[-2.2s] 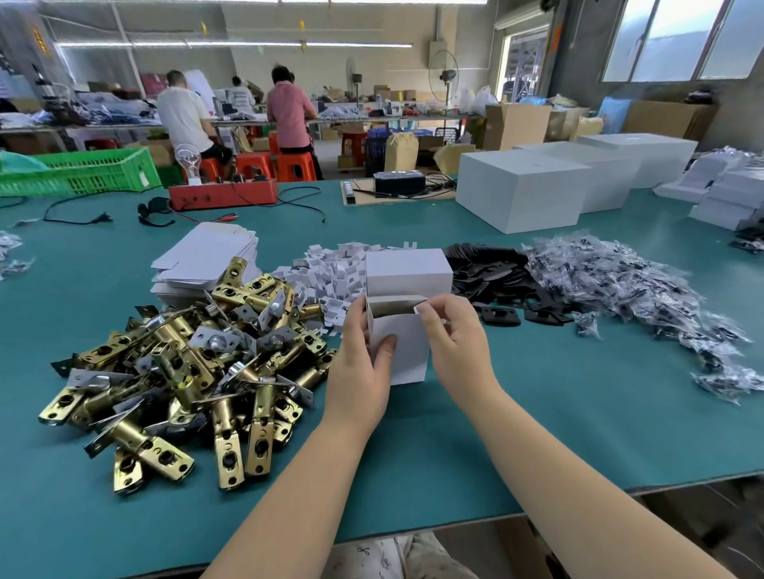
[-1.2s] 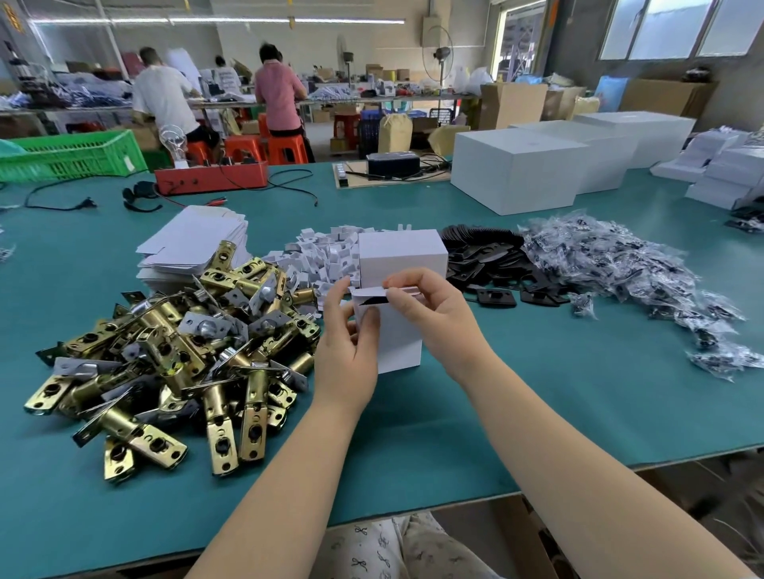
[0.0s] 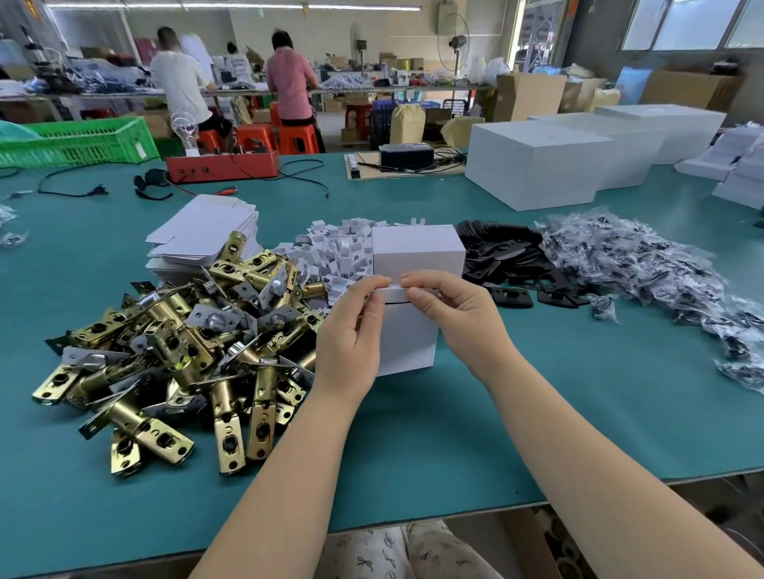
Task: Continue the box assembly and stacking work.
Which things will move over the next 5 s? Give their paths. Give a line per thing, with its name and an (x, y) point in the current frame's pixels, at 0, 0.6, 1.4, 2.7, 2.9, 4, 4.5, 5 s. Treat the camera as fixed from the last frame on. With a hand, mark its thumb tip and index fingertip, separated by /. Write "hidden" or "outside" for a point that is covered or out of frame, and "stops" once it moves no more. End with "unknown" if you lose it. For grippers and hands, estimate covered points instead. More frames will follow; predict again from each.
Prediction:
small white cardboard box: (405, 333) (400, 337) (417, 332) (421, 322) (418, 322) (391, 324) stops
small white cardboard box: (203, 223) (203, 223) (203, 223) (203, 223) (203, 223) (198, 208) (346, 216) (416, 285)
left hand: (375, 295)/(389, 282) (384, 308)/(384, 287) (377, 325)/(366, 302) (370, 339)/(386, 291) (374, 336)/(381, 288) (210, 252)/(211, 245) (304, 256)/(325, 237) (400, 348)/(374, 297)
right hand: (407, 292)/(403, 283) (410, 300)/(400, 297) (411, 370)/(422, 305) (446, 274)/(430, 277) (448, 272)/(432, 274) (471, 278)/(447, 282) (454, 291)/(458, 276) (431, 323)/(424, 296)

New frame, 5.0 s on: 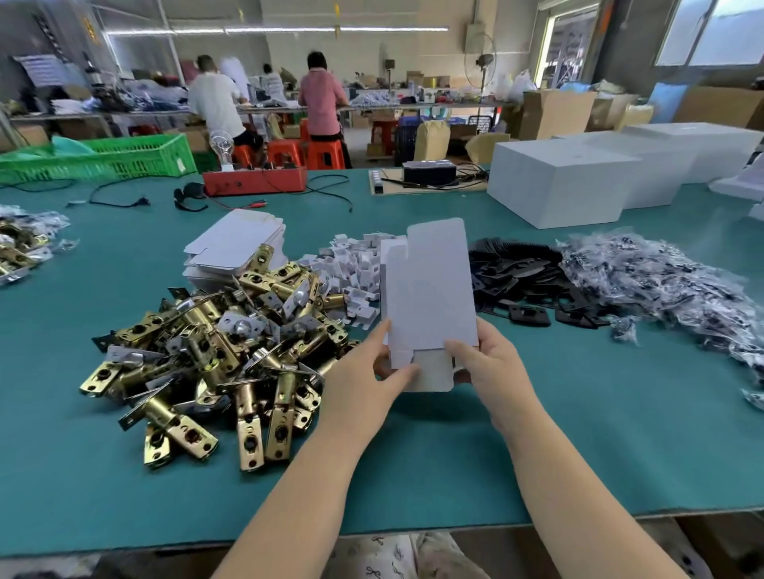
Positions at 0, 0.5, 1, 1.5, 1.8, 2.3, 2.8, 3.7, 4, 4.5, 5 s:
small white cardboard box: (430, 301) (431, 316) (451, 313) (435, 305) (434, 308) (431, 333) (411, 319) (440, 337) (438, 352) (412, 343) (441, 347)
left hand: (413, 362)/(391, 310) (424, 370)/(411, 351) (427, 366)/(438, 337) (436, 320)/(430, 343) (424, 309)/(406, 343) (418, 294)/(412, 327) (390, 284)/(409, 296) (428, 327)/(424, 288) (421, 319)/(426, 297) (418, 310)/(439, 318) (409, 296)/(452, 322)
right hand: (445, 338)/(439, 311) (440, 367)/(450, 319) (491, 318)/(460, 339) (459, 315)/(442, 311) (450, 320)/(451, 313) (461, 302)/(468, 336) (432, 317)/(444, 307) (454, 320)/(452, 289) (447, 323)/(444, 303) (466, 316)/(455, 291) (482, 295)/(477, 292)

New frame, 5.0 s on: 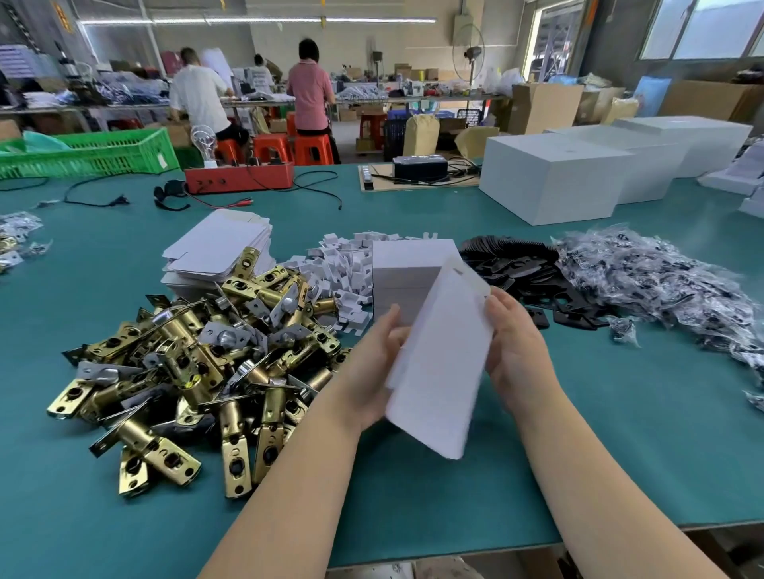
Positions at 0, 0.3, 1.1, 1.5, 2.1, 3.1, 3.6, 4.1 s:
small white cardboard box: (439, 358) (446, 397) (456, 400) (458, 405) (423, 325) (449, 331) (444, 331) (442, 329)
left hand: (404, 303)/(450, 329) (436, 331)/(437, 321) (412, 309)/(435, 311) (425, 341)/(438, 321) (356, 292)/(368, 281) (386, 298)/(398, 280) (397, 306)/(382, 275) (416, 349)/(442, 350)
right hand: (481, 299)/(475, 296) (454, 316)/(455, 330) (451, 321)/(449, 302) (444, 322)/(438, 315) (453, 320)/(472, 328) (493, 315)/(475, 314) (485, 315)/(466, 314) (449, 356)/(442, 325)

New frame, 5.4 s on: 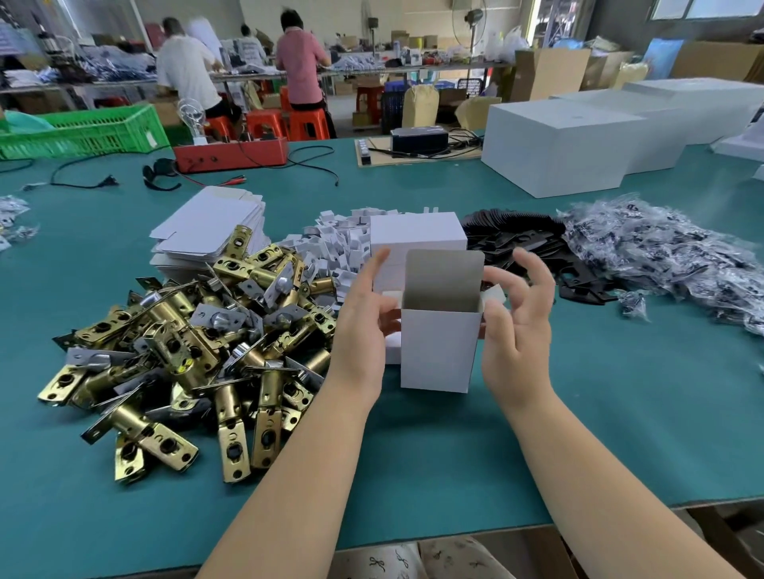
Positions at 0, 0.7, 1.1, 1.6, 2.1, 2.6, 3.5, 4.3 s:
small white cardboard box: (439, 338) (445, 344) (445, 347) (438, 349) (432, 343) (430, 345) (428, 346) (427, 354)
brass door latch: (243, 270) (243, 270) (243, 270) (243, 270) (243, 270) (243, 270) (289, 280) (452, 291)
left hand: (389, 294)/(403, 255) (397, 298)/(421, 260) (468, 333)/(424, 300) (436, 308)/(418, 307) (420, 299)/(410, 306) (319, 259)/(330, 264) (301, 239)/(267, 254) (454, 210)/(428, 193)
right hand: (495, 298)/(509, 252) (491, 301)/(476, 273) (497, 301)/(461, 291) (480, 296)/(500, 247) (422, 321)/(450, 259) (442, 315)/(441, 294) (440, 318)/(440, 295) (440, 317)/(437, 286)

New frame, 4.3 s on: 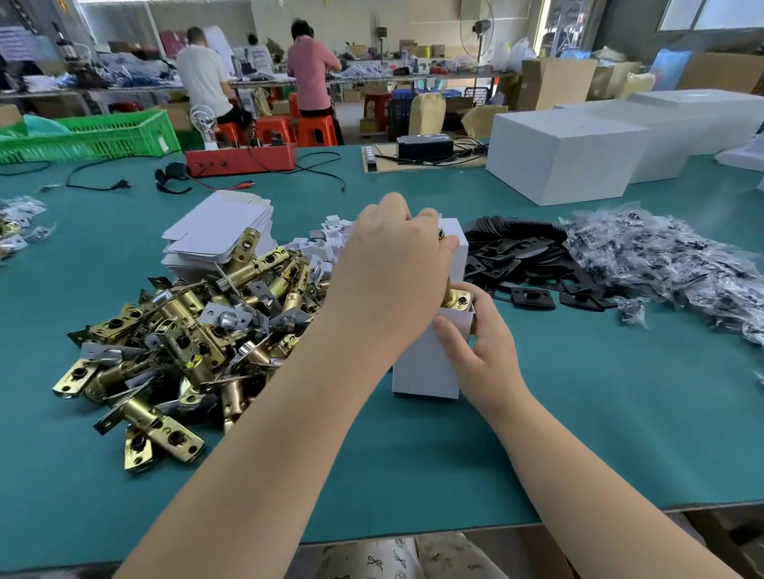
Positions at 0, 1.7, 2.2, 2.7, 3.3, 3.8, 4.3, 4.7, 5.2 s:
brass door latch: (451, 294) (434, 316) stops
black strike plate: (532, 298) hidden hidden hidden hidden hidden (520, 302) (524, 309) (510, 329)
left hand: (454, 216)/(430, 200) (444, 326)/(430, 302) (443, 323)/(427, 299) (442, 325)/(428, 300) (443, 330)/(430, 282) (431, 326)/(426, 303) (428, 324)/(422, 297) stops

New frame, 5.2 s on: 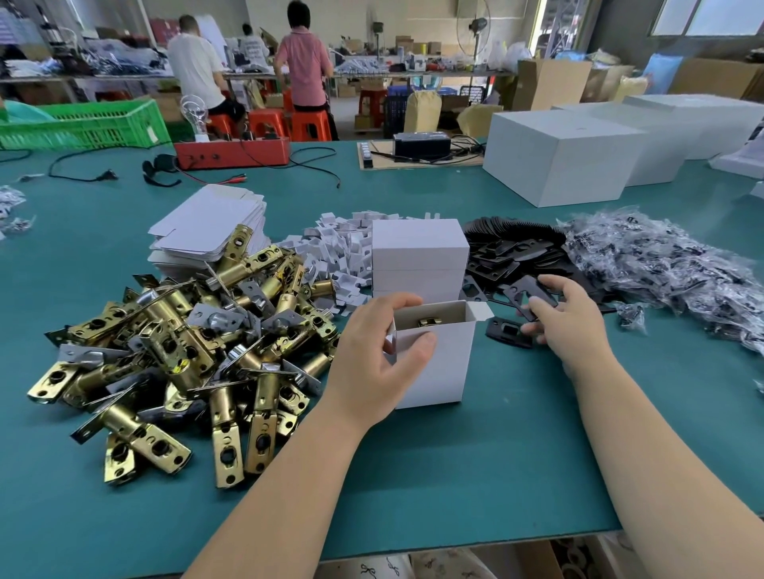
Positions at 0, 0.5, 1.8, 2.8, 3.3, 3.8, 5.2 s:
small white cardboard box: (434, 357) (436, 358) (435, 361) (453, 359) (451, 360) (442, 382) (442, 355)
black strike plate: (529, 294) (501, 298) hidden hidden hidden hidden hidden
small clear bag of screws: (630, 315) (630, 315) (630, 315) (597, 306) (445, 319) hidden hidden
left hand: (427, 329)/(424, 301) (430, 330)/(425, 302) (435, 334)/(427, 302) (454, 352)/(443, 312) (448, 354)/(439, 309) (447, 357)/(437, 307) (423, 316)/(413, 266)
right hand: (534, 298)/(539, 276) (502, 304)/(500, 313) (436, 313)/(423, 329) (593, 304)/(587, 291) (436, 308)/(423, 282) (415, 318)/(434, 363) (473, 320)/(489, 260)

